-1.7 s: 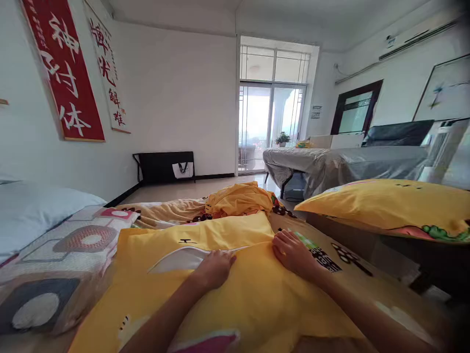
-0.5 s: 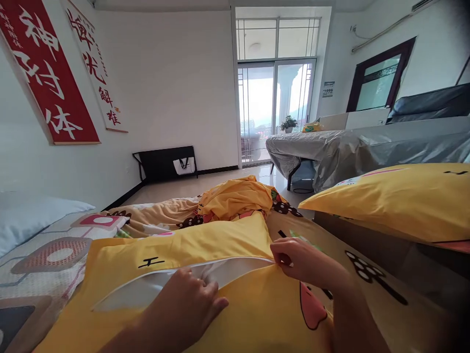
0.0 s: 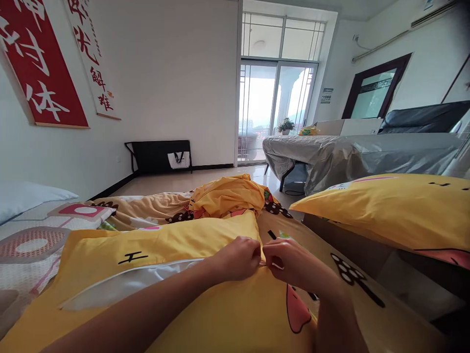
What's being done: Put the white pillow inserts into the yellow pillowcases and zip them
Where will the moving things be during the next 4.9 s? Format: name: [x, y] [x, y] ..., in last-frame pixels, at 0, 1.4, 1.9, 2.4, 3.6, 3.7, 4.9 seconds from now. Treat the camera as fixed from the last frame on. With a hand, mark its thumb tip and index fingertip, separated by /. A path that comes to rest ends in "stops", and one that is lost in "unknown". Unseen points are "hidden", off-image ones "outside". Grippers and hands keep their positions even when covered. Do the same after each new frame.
pillow in yellow rabbit pillowcase: [184, 292] [179, 289] [179, 286] stops
left hand: [256, 257]/[259, 264] [259, 269]/[262, 275] [259, 266]/[263, 268] [252, 266]/[253, 264] [231, 261]/[231, 269] [229, 262]/[229, 270] [203, 276]/[216, 261]
right hand: [277, 265]/[276, 270] [276, 266]/[271, 272] [265, 275]/[263, 270] [264, 274]/[267, 270] [249, 274]/[233, 288] [249, 275]/[233, 289] [240, 267]/[239, 273]

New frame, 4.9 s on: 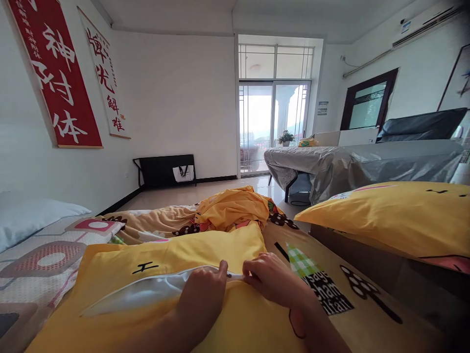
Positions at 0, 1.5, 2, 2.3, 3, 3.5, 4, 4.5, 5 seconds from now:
pillow in yellow rabbit pillowcase: [187, 296] [190, 300] [189, 300] [191, 304] [187, 305] [178, 315] [175, 307] [179, 305] [184, 307]
left hand: [212, 285]/[224, 271] [176, 280]/[178, 292] [179, 283]/[186, 291] [177, 286]/[181, 294] [162, 284]/[165, 296] [157, 286]/[160, 293] [164, 282]/[167, 288] [164, 287]/[169, 296] [149, 289]/[155, 297]
right hand: [248, 276]/[247, 283] [221, 283]/[224, 285] [203, 297]/[196, 301] [201, 299]/[196, 303] [201, 302]/[194, 304] [165, 303]/[162, 304] [183, 283]/[182, 292] [190, 288]/[185, 297] [196, 284]/[192, 295]

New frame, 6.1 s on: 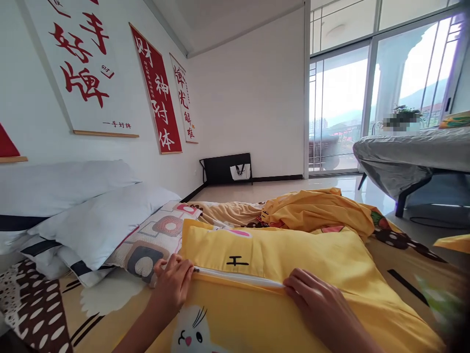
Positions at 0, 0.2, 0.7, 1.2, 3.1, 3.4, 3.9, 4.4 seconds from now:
pillow in yellow rabbit pillowcase: [275, 292] [275, 292] [275, 291] [275, 293] [266, 307] [268, 306] [258, 306] [256, 301]
left hand: [190, 268]/[194, 273] [186, 266]/[190, 274] [187, 266]/[185, 275] [188, 263]/[188, 272] [185, 271]/[186, 280] [185, 269]/[185, 278] [190, 271]/[199, 260] [198, 269]/[192, 272]
right hand: [289, 282]/[287, 292] [290, 282]/[287, 292] [291, 283]/[288, 294] [270, 295]/[262, 283] unknown

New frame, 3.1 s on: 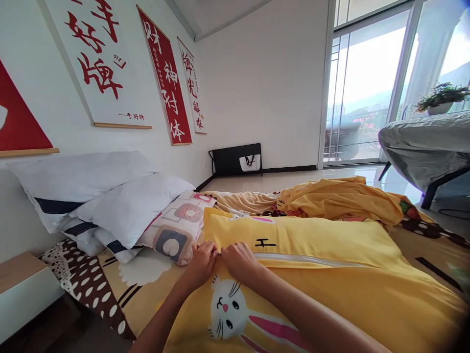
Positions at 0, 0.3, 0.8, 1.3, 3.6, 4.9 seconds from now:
pillow in yellow rabbit pillowcase: [297, 282] [299, 282] [291, 281] [287, 277] hidden [293, 283]
left hand: [216, 249]/[217, 258] [216, 249]/[215, 257] [221, 250]/[228, 240] [228, 249]/[221, 251] unknown

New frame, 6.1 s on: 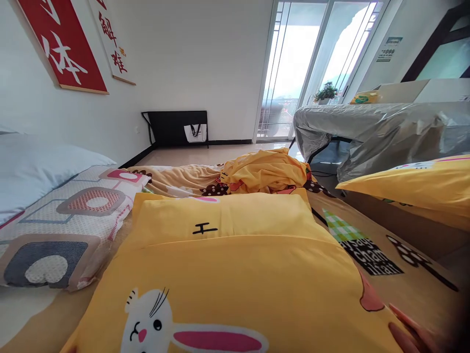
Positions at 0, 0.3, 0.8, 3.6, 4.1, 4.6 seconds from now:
pillow in yellow rabbit pillowcase: [230, 269] [230, 266] [244, 261] [231, 213] [232, 233] [234, 256]

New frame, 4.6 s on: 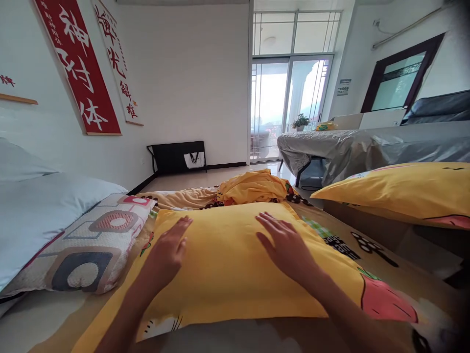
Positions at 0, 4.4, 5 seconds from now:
left hand: [182, 238]/[190, 220] [138, 266]/[145, 249] [219, 224]/[217, 217]
right hand: [262, 231]/[256, 217] [299, 227]/[301, 222] [232, 220]/[234, 214]

